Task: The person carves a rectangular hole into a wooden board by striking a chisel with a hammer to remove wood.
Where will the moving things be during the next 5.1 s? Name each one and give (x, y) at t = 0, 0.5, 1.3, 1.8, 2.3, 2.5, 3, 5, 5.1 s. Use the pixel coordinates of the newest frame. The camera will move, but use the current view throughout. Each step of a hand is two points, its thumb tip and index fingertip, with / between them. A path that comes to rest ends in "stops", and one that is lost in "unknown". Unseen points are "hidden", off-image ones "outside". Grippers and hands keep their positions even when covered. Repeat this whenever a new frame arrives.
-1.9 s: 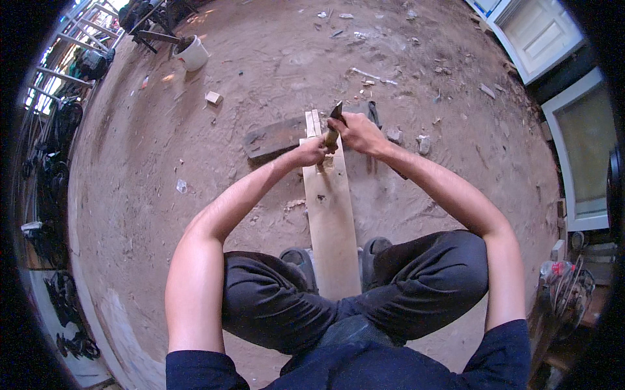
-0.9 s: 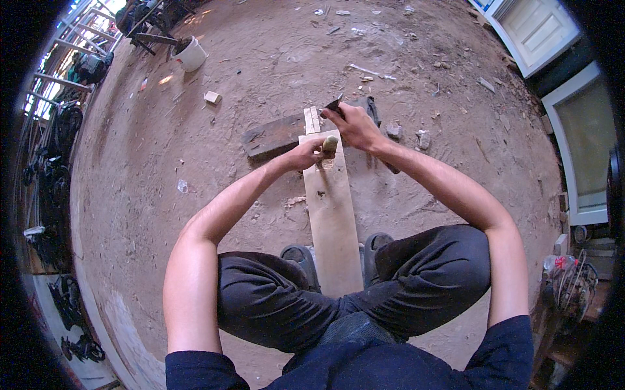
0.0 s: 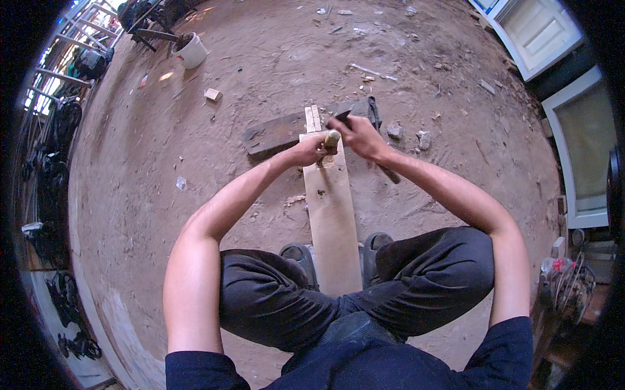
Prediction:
right hand: (331, 124)/(338, 129) (334, 125)/(344, 138) (330, 126)/(340, 126) (328, 121)/(334, 124) (329, 131)/(330, 120) (328, 134)/(328, 124) (333, 125)/(333, 116) (335, 117)/(339, 116) (332, 126)/(337, 123)

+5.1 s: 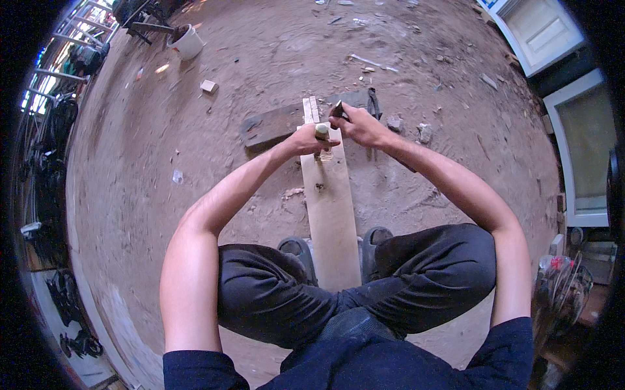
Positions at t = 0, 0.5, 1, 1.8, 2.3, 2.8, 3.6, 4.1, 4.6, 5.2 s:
chisel with yellowish handle: (321, 135) (327, 161) (322, 187) (327, 180) (327, 169) (329, 164) (340, 171) (354, 180) (343, 186) (334, 188)
hammer with dark head and wooden handle: (365, 132) (367, 131) (384, 205) (363, 234) (345, 242) (351, 236) (361, 235) (373, 234) (374, 227) (369, 223)
left hand: (335, 144)/(330, 139) (339, 169)/(327, 165) (336, 197)/(326, 187) (342, 180)/(327, 179) (342, 167)/(327, 171) (343, 164)/(329, 169) (341, 178)/(339, 173) (354, 190)/(355, 182) (350, 191)/(345, 186) (349, 184)/(334, 184)
right hand: (329, 117)/(334, 114) (332, 112)/(333, 105) (369, 207)/(370, 200) (354, 232)/(360, 231) (344, 247)/(341, 243) (344, 244)/(344, 243) (354, 240)/(360, 245) (374, 248)/(375, 245) (369, 233)/(367, 228) (364, 224)/(361, 212)

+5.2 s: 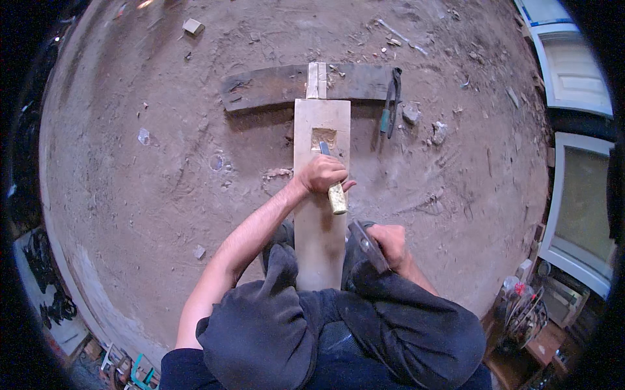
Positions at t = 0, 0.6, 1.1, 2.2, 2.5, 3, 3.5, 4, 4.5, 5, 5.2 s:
chisel with yellowish handle: (333, 183) (334, 179) hidden (335, 173) (336, 173) (339, 172) stops
hammer with dark head and wooden handle: (370, 246) (362, 242) (351, 228) (358, 252) (363, 250) (360, 222) (375, 243) (374, 219) (374, 231) (380, 240) (373, 216)
right hand: (363, 244)/(363, 231) (359, 243)/(361, 236) (354, 237)/(355, 229) (353, 239)/(358, 235) (357, 240)/(359, 233) (359, 227)/(362, 223) (360, 228)/(365, 223) (367, 220)/(371, 216) (366, 223)/(371, 222) (367, 226)/(370, 222) (366, 220)/(371, 218)

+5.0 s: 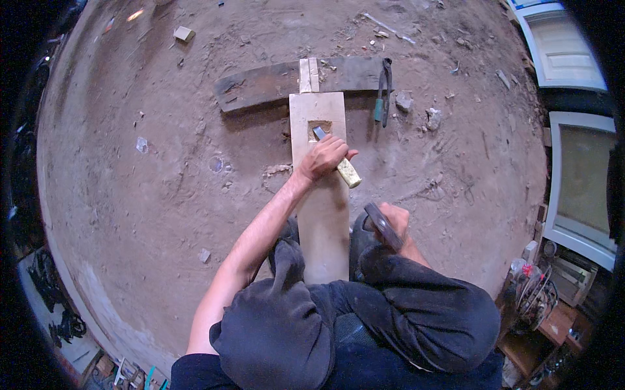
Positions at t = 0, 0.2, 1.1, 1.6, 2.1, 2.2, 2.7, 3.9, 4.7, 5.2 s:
chisel with yellowish handle: (338, 159) (337, 160) (342, 159) (350, 153) (354, 146) (353, 146) (355, 141) stops
hammer with dark head and wooden handle: (384, 226) (374, 204) (398, 203) (405, 200) (411, 201) (412, 201) (413, 202) (406, 187) (400, 186) (397, 185)
left hand: (355, 156)/(341, 155) (354, 155)/(341, 154) (364, 164)/(352, 158) (367, 160)/(359, 154) (364, 161)/(373, 144) (364, 158)/(375, 145) (366, 154)/(377, 141) (362, 145)/(366, 132) stops
right hand: (370, 214)/(373, 210) (368, 208)/(373, 205) (385, 202)/(387, 200) (398, 191)/(395, 192) (416, 184)/(410, 193) (418, 184)/(411, 193) (414, 185)/(410, 192) (420, 166)/(408, 173) (418, 168)/(405, 172) (407, 166)/(399, 178)

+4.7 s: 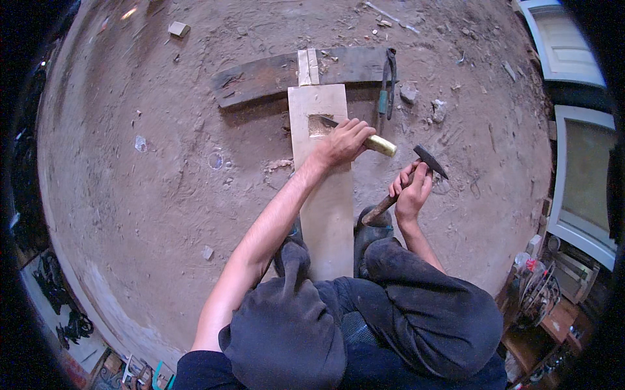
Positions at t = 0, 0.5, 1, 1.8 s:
chisel with yellowish handle: (358, 136) (357, 133) (359, 132) (353, 155)
hammer with dark head and wooden handle: (407, 183) (404, 181) (410, 187) (404, 199)
left hand: (365, 144)/(372, 129) (368, 144)/(373, 130) (368, 143)/(373, 128) (373, 160)/(358, 154)
right hand: (425, 164)/(412, 168) (414, 162)/(406, 174) (416, 162)/(407, 176) (416, 179)/(401, 194)

